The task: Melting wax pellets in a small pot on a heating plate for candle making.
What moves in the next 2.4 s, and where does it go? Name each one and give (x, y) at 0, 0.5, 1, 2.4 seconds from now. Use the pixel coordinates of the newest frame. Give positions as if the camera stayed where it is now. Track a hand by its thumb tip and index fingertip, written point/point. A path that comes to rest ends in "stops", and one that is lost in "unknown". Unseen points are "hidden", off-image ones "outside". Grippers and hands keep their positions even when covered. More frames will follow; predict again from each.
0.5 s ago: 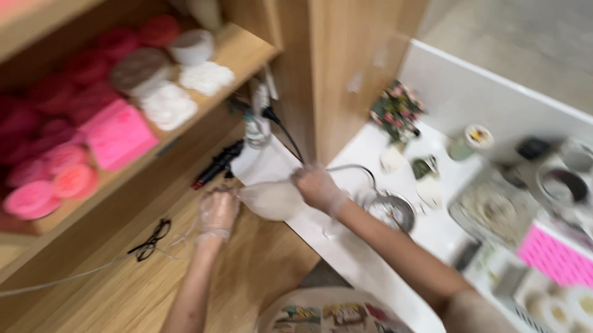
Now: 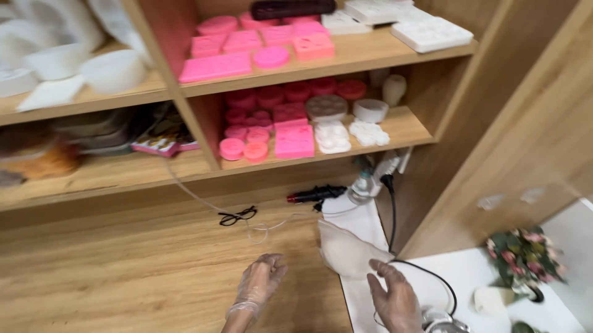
white flower-shaped silicone mold: (369, 133) (369, 133) (392, 139) (386, 213)
left hand: (286, 265)/(280, 250) (377, 200)/(375, 169) (394, 152)/(386, 148) (364, 209)/(370, 204)
right hand: (371, 276)/(375, 262) (367, 291)/(366, 280) (388, 304)/(386, 293) (426, 215)/(406, 226)

